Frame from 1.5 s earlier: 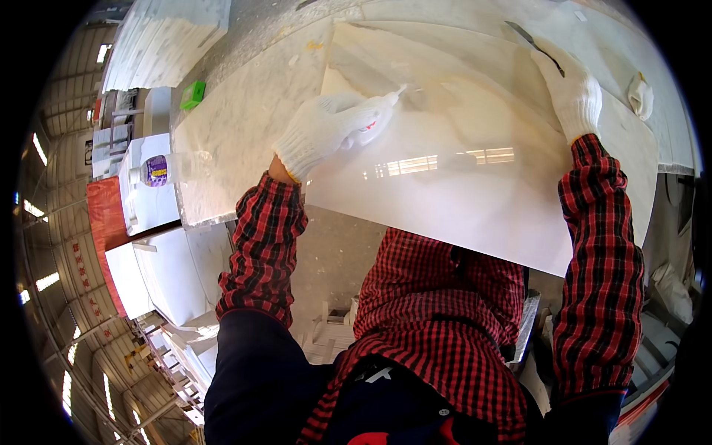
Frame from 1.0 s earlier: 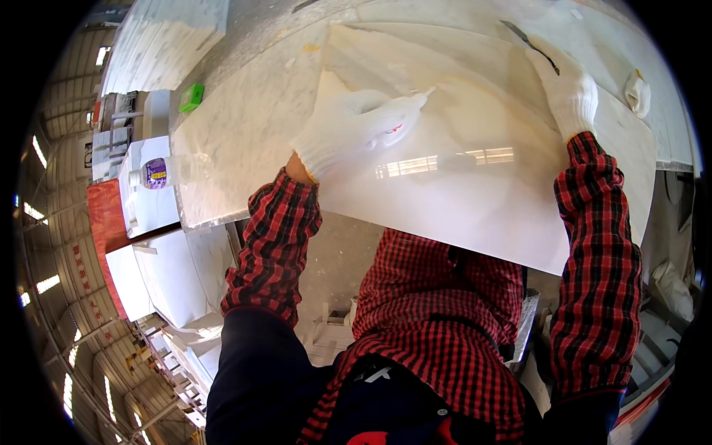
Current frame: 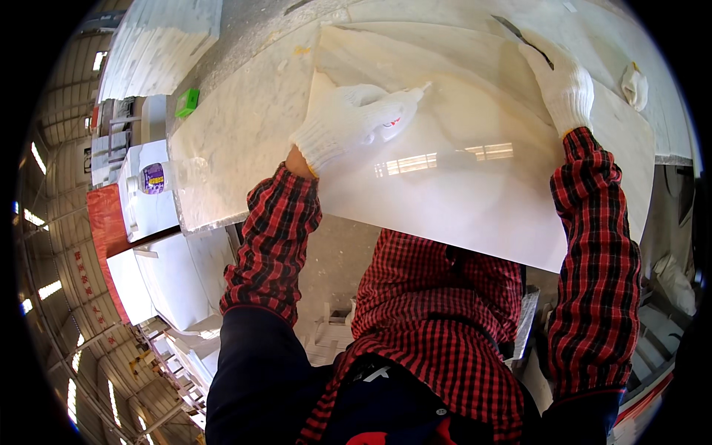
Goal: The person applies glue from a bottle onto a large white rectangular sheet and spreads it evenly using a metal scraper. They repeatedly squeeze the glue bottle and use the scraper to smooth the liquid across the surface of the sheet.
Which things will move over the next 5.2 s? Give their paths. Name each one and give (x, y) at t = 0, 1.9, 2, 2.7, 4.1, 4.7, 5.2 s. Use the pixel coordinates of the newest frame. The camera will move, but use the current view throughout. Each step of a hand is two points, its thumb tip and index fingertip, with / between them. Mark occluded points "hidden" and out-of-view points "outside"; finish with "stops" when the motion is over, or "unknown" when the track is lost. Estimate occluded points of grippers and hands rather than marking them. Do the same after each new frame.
small white glue bottle with red label: (398, 113) outside stops
flat metal scraper blade: (517, 34) (519, 29) (519, 31) outside (485, 68) (509, 72) (447, 34)
left hand: (402, 108)/(394, 117) (329, 142)/(310, 111) (330, 146)/(311, 115) (332, 155)/(310, 127) stops
right hand: (525, 47)/(528, 35) (534, 43)/(536, 33) (534, 42)/(535, 33) outside (514, 70)/(502, 62) (525, 72)/(522, 58) (467, 48)/(472, 26)

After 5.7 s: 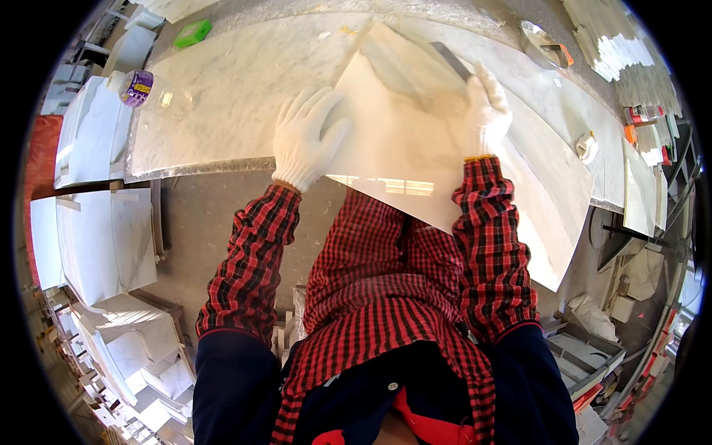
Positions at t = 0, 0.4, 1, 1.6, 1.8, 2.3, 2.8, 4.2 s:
flat metal scraper blade: (454, 62) (460, 60) (533, 106) (524, 99) stops
left hand: (343, 123)/(335, 95) (340, 124)/(336, 98) (369, 145)/(371, 112) (430, 141)/(446, 116) (424, 166)/(445, 140) (426, 138)/(436, 100) (437, 150)/(447, 113) (449, 129)/(439, 81)
right hand: (471, 78)/(475, 66) (477, 75)/(482, 62) (546, 123)/(550, 112) (539, 116)/(539, 106) stops

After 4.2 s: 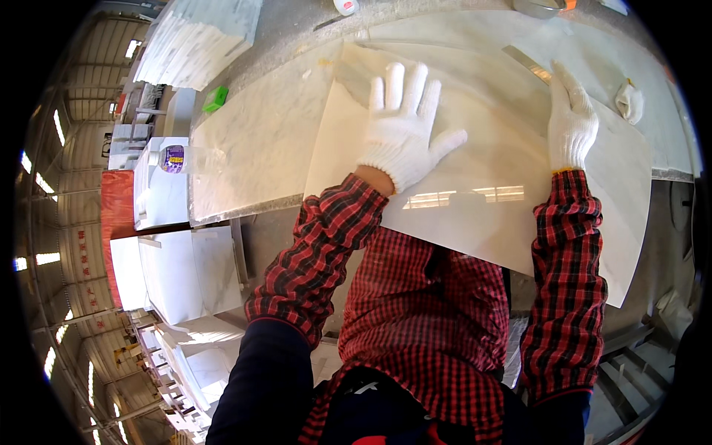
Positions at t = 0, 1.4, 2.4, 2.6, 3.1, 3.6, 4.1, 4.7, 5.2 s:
flat metal scraper blade: (531, 66) (427, 184) (461, 99) (460, 100) (445, 99) (424, 99) (358, 162) (463, 104) (459, 98)
left hand: (452, 130)/(424, 80) (409, 180)/(415, 177) (340, 154)/(328, 124) (339, 156)/(327, 125) (336, 158)/(325, 126) (336, 154)/(320, 124) (317, 166)/(285, 135) (333, 148)/(326, 120) (333, 152)/(328, 122)
right hand: (558, 78)/(555, 64) (429, 191)/(427, 175) (468, 117)/(470, 92) (466, 122)/(470, 102) (453, 115)/(453, 94) (437, 119)/(441, 105) (371, 186)/(370, 160) (465, 121)/(469, 103) (464, 115)/(469, 101)

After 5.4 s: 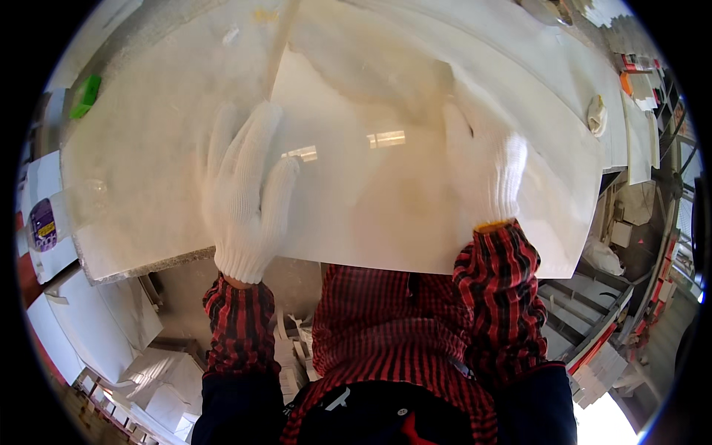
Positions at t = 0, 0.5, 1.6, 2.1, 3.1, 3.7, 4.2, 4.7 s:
flat metal scraper blade: (447, 85) (363, 225) (575, 218) (592, 233) (584, 176) stops
large glossy white marble sheet: (421, 131) (421, 131) (451, 141) (457, 148) (422, 118) stops
left hand: (284, 163)/(273, 117) (318, 223)/(251, 174) (412, 136)/(396, 66) (300, 145)/(268, 98) (303, 91)/(309, 52) outside (369, 21)/(386, 30) (417, 61)/(431, 39)
right hand: (453, 111)/(457, 91) (385, 259)/(378, 209) (562, 231)/(574, 220) (576, 241)/(588, 231) (575, 194)/(585, 178) stops

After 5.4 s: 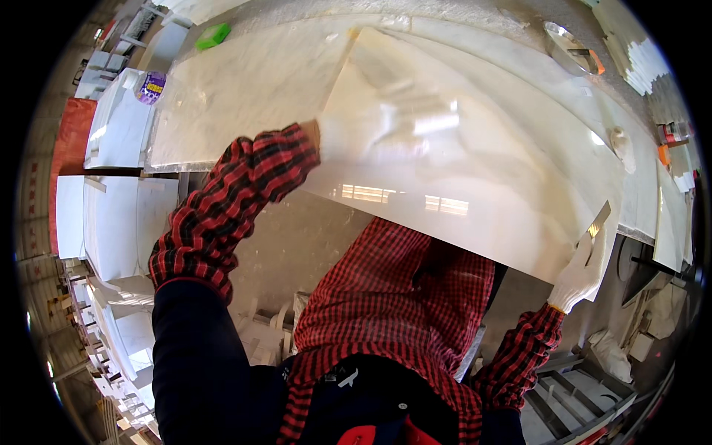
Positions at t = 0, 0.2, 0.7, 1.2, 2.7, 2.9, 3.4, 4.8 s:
flat metal scraper blade: (597, 221) (597, 220) (597, 221) (555, 188) (437, 107) (438, 117) (445, 93) (433, 112)
large glossy white marble sheet: (465, 151) (461, 149) (461, 152) (459, 148) (424, 143) stops
left hand: (419, 147)/(453, 121) (417, 155)/(450, 130) (424, 168)/(449, 156) (320, 113)/(330, 92) (343, 129)/(338, 95) stops
right hand: (587, 239)/(599, 228) (586, 238)/(600, 226) (586, 238)/(599, 227) (549, 215)/(555, 199) (446, 133)/(447, 104) (448, 141)/(449, 113) (449, 112)/(451, 85) (445, 125)/(440, 100)

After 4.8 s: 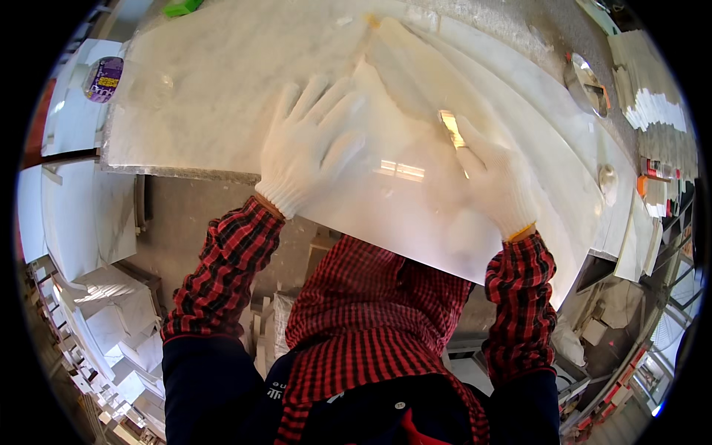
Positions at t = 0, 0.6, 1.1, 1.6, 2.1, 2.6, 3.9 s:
flat metal scraper blade: (453, 131) (450, 143) (454, 100) (446, 91) (445, 95) (468, 111) (428, 84)
right hand: (464, 150)/(462, 120) (470, 159)/(463, 130) (457, 120)/(462, 95) (452, 105)/(454, 83) (452, 117)/(452, 96) (453, 122)/(453, 101) (437, 103)/(437, 88)

